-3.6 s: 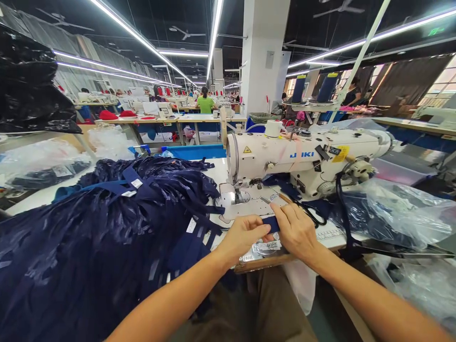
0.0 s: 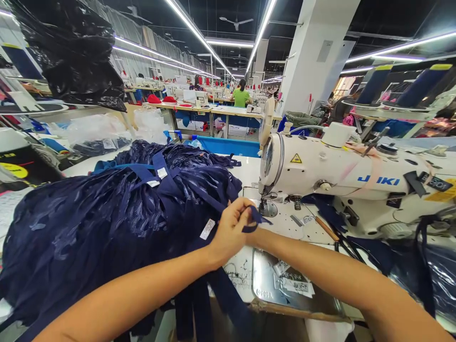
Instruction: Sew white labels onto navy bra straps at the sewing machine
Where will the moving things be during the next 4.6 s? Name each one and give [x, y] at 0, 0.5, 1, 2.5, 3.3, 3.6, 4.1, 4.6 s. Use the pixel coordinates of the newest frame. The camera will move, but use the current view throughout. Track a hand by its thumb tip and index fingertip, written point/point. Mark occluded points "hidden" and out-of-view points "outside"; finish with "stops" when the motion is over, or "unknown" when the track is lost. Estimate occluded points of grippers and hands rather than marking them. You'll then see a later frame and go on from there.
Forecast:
narrow navy bra strap: [253, 217] [279, 234] [267, 213] [249, 218] stops
small white label: hidden hidden hidden [296, 228] [286, 234] [293, 239] [294, 243] [290, 239]
left hand: [257, 209]/[256, 218] [286, 232]/[278, 247] [263, 211]/[263, 218] [301, 228]/[294, 226] [298, 238]/[288, 232] [296, 240]/[288, 243] [301, 245]/[291, 245] [289, 241]/[283, 235]

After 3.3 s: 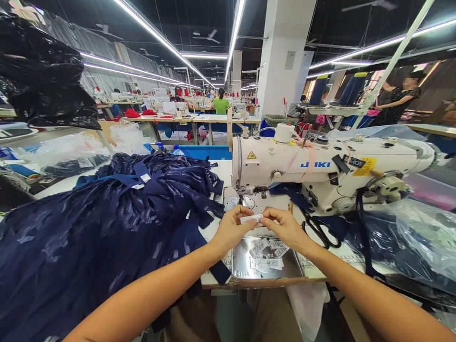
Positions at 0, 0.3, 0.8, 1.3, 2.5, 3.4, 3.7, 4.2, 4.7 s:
small white label: [251, 219] [257, 224] [257, 226] [255, 224] [251, 224] [252, 226] stops
left hand: [259, 221]/[253, 218] [258, 222]/[253, 227] [261, 225]/[255, 228] [254, 225]/[251, 222] [257, 221]/[253, 227] [257, 225]/[251, 232] [259, 227]/[253, 234] [257, 227]/[251, 234] [253, 226]/[249, 233]
right hand: [259, 219]/[265, 227] [266, 215]/[266, 224] [263, 216]/[267, 227] [263, 220]/[265, 223] [267, 215]/[267, 227] [265, 221]/[262, 222] [257, 224]/[259, 231] [262, 226]/[263, 229] [265, 233]/[263, 239]

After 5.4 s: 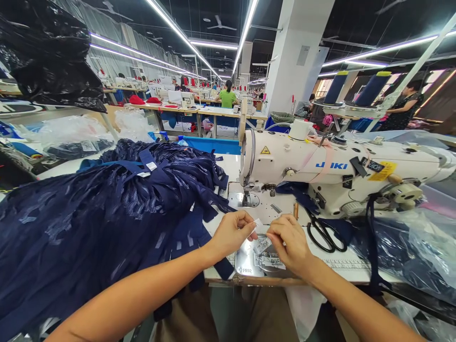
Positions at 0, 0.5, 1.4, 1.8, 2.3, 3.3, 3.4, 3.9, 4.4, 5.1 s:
left hand: [259, 224]/[256, 231] [262, 237]/[256, 241] [268, 235]/[259, 239] [268, 234]/[258, 239] [267, 233]/[257, 238] [264, 233]/[257, 238] [265, 231]/[258, 238] [256, 225]/[258, 226] [255, 226]/[257, 231] [257, 227]/[267, 226]
right hand: [271, 236]/[268, 241] [262, 240]/[258, 232] [261, 228]/[264, 234] [261, 228]/[264, 234] [260, 228]/[264, 234] [265, 227]/[262, 226] [262, 227]/[262, 231] [261, 226]/[266, 232] [261, 229]/[266, 236] [261, 224]/[263, 231]

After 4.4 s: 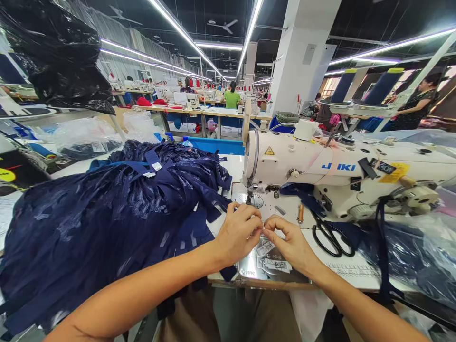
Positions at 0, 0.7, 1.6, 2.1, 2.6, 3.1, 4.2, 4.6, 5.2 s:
narrow navy bra strap: [227, 204] [227, 204] [242, 223] [234, 205] [227, 207] [224, 212] [223, 211] [232, 206] [250, 190]
small white label: [261, 229] [256, 228] [271, 220] [257, 216] [242, 211] [242, 209] [241, 211] [244, 212] hidden
left hand: [258, 228]/[260, 233] [260, 228]/[270, 227] [246, 224]/[246, 219] [247, 207]/[241, 212] [245, 207]/[242, 214] [244, 210]/[240, 215] [244, 213]/[239, 218] [245, 213]/[241, 218] [249, 206]/[249, 212]
right hand: [264, 230]/[269, 238] [264, 226]/[267, 233] [279, 216]/[283, 223] [267, 212]/[269, 217] [247, 205]/[249, 210] [246, 208]/[245, 208] [244, 210]/[248, 215] [245, 211]/[249, 216] [288, 192]/[286, 191]

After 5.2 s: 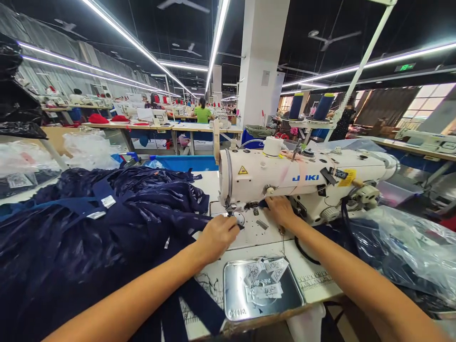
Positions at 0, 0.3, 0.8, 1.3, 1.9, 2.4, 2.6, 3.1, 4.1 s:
narrow navy bra strap: [229, 218] [233, 230] [232, 234] [233, 233] [234, 232] [235, 234] [234, 233] [235, 233] [232, 230]
short navy fabric tab: hidden hidden [246, 226] [245, 227] [239, 235] [240, 236] [239, 234] stops
left hand: [232, 231]/[232, 237] [233, 235]/[229, 238] [231, 238]/[227, 242] [230, 238]/[226, 242] [233, 245]/[231, 249] [235, 243]/[231, 248] [233, 244]/[232, 248] [233, 244]/[231, 248] [232, 237]/[230, 241]
right hand: [268, 205]/[267, 205] [263, 212]/[260, 213] [250, 239]/[248, 230] [246, 231]/[249, 238] [242, 230]/[240, 238] [244, 233]/[243, 239] [243, 231]/[243, 237] [241, 228]/[245, 232] [240, 231]/[238, 236]

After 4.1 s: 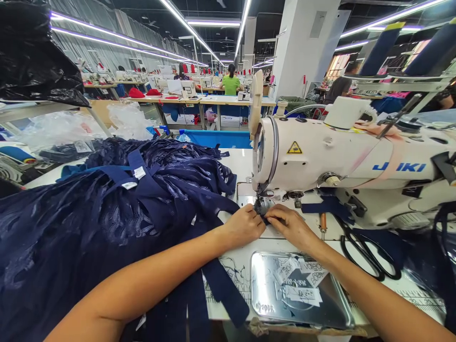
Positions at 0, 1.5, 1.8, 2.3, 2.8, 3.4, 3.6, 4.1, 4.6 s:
narrow navy bra strap: [260, 216] [252, 227] [254, 227] [254, 226] [256, 224] [257, 221] [250, 211] [254, 210] [256, 207]
short navy fabric tab: [265, 219] [261, 208] stops
left hand: [260, 223]/[256, 226] [247, 221]/[261, 214] [247, 221]/[261, 213] [249, 221]/[261, 213] [249, 218]/[261, 209] [251, 218]/[256, 215] [240, 208]/[246, 209] [251, 210]/[252, 210] [254, 211]/[254, 213]
right hand: [270, 218]/[267, 223] [276, 219]/[263, 215] [277, 217]/[262, 213] [276, 215]/[261, 210] [275, 212]/[261, 208] [275, 210]/[262, 204] [269, 217]/[262, 209] [268, 216]/[259, 211] [270, 219]/[260, 216]

